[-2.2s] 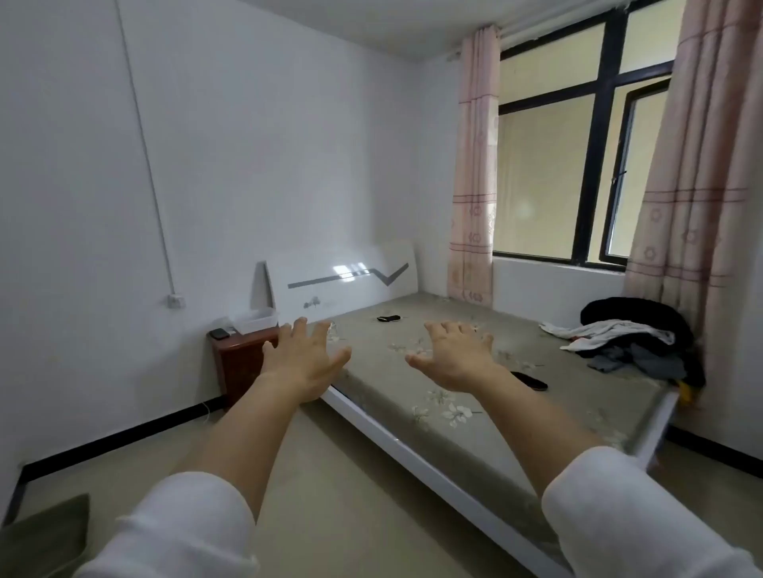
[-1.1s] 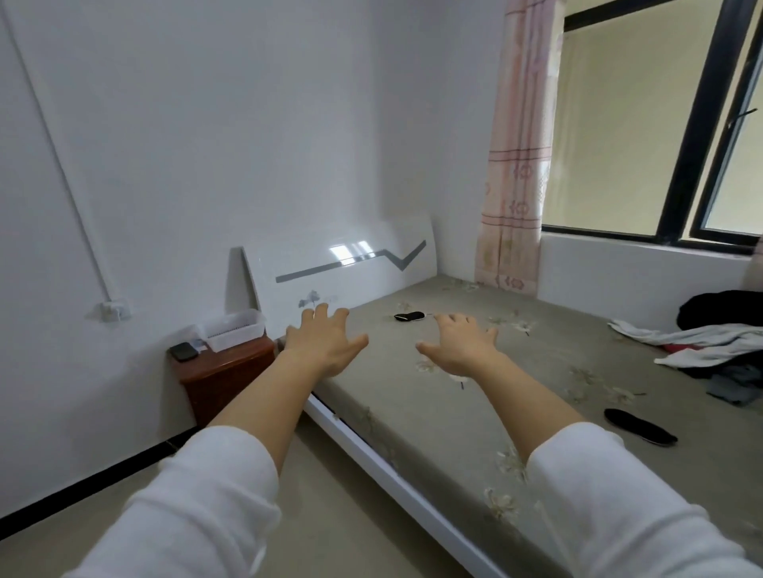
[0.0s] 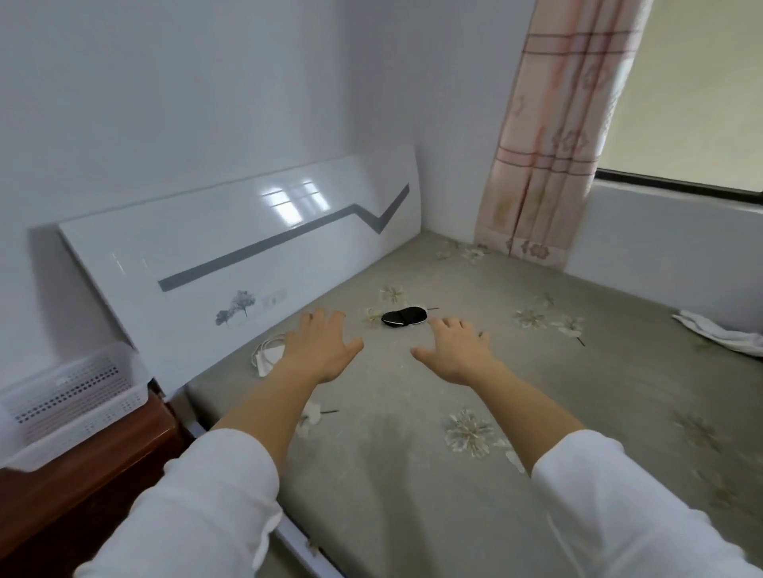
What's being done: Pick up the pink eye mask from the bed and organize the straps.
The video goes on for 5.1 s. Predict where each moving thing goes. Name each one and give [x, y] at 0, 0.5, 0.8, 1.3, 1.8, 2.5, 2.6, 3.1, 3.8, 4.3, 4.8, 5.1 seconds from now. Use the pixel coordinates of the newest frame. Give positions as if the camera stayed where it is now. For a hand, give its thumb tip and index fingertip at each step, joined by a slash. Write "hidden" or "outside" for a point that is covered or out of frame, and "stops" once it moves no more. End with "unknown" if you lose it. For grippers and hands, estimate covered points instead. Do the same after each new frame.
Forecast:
pink eye mask with black backing: [404, 317] [404, 317] [404, 317] [404, 317] [395, 323] [339, 334] [332, 333] [323, 318] [317, 302] [302, 295] [295, 278] [284, 271]
left hand: [358, 335]/[341, 311] [334, 311]/[329, 303] [344, 333]/[338, 325] [358, 339]/[352, 332] [358, 341]/[353, 334] [328, 325]/[333, 327] [321, 327]/[327, 324] [299, 320]/[313, 312] [308, 295]/[314, 284] [295, 295]/[295, 287] [285, 282]/[285, 274] [279, 278]/[279, 268]
right hand: [414, 346]/[431, 319] [371, 321]/[391, 316] [380, 338]/[397, 335] [394, 325]/[400, 332] [394, 327]/[394, 331] [348, 343]/[348, 341] [341, 341]/[341, 336] [352, 313]/[342, 309] [337, 288]/[333, 294] [352, 279]/[348, 272] [354, 268]/[353, 266] [310, 286]/[318, 299]

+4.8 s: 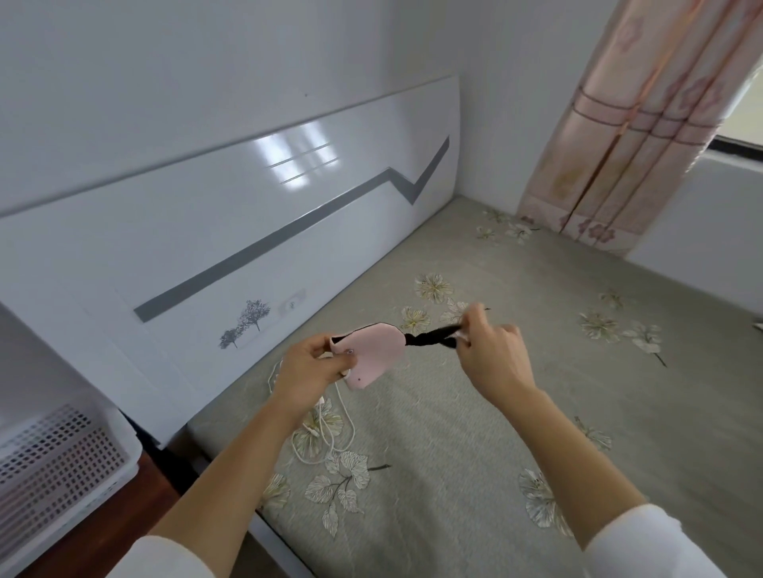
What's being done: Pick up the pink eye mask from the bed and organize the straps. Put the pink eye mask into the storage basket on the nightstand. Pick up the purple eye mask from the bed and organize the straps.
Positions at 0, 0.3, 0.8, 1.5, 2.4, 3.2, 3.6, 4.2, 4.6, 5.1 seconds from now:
pink eye mask with black backing: [372, 353] [359, 351] [377, 371] [378, 407] [108, 449] outside outside outside outside hidden
left hand: [355, 358]/[354, 344] [344, 351]/[344, 335] [366, 375]/[370, 354] [368, 371]/[368, 391] [71, 462]/[61, 478] outside outside [52, 529]/[43, 491] outside outside
right hand: [464, 333]/[464, 331] [410, 383]/[422, 405] [399, 362]/[391, 354] [378, 377]/[375, 383] [123, 428]/[121, 419] outside outside/[3, 505] [81, 530]/[92, 531] outside outside

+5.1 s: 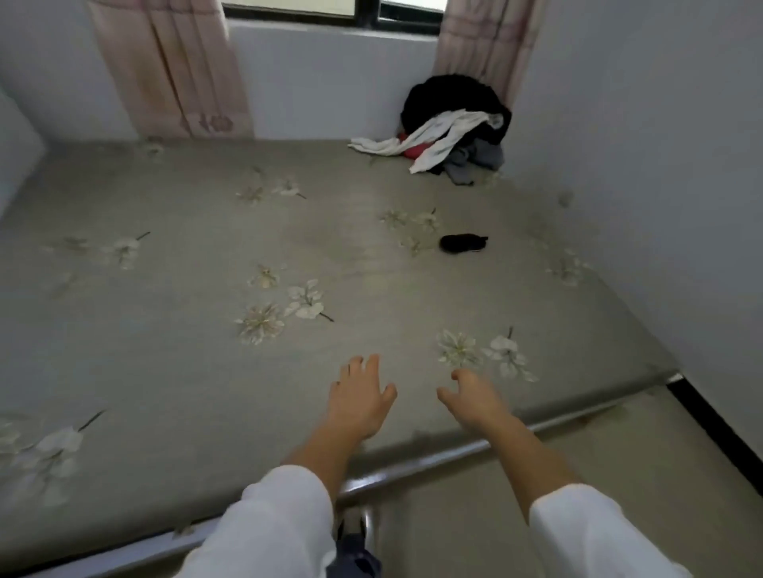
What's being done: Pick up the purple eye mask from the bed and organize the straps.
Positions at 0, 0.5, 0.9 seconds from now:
left hand: [392, 381]/[374, 353] [459, 285]/[441, 277] [469, 271]/[451, 266]
right hand: [438, 387]/[453, 373] [505, 286]/[510, 285] [506, 263]/[509, 263]

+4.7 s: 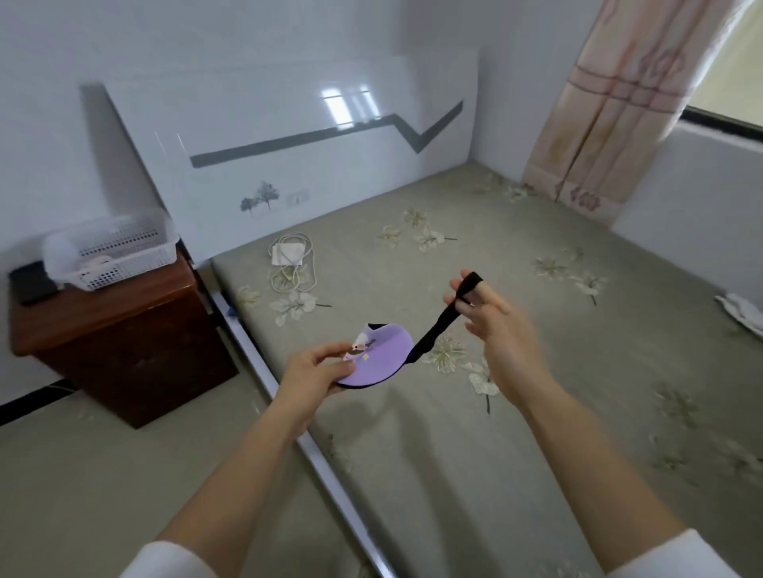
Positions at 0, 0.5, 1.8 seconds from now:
purple eye mask with black backing: [376, 355] [307, 286] [130, 201]
left hand: [352, 365]/[358, 344] [284, 297]/[284, 283] [115, 206]/[111, 194]
right hand: [469, 306]/[449, 282] [332, 293]/[336, 279] [136, 198]/[132, 200]

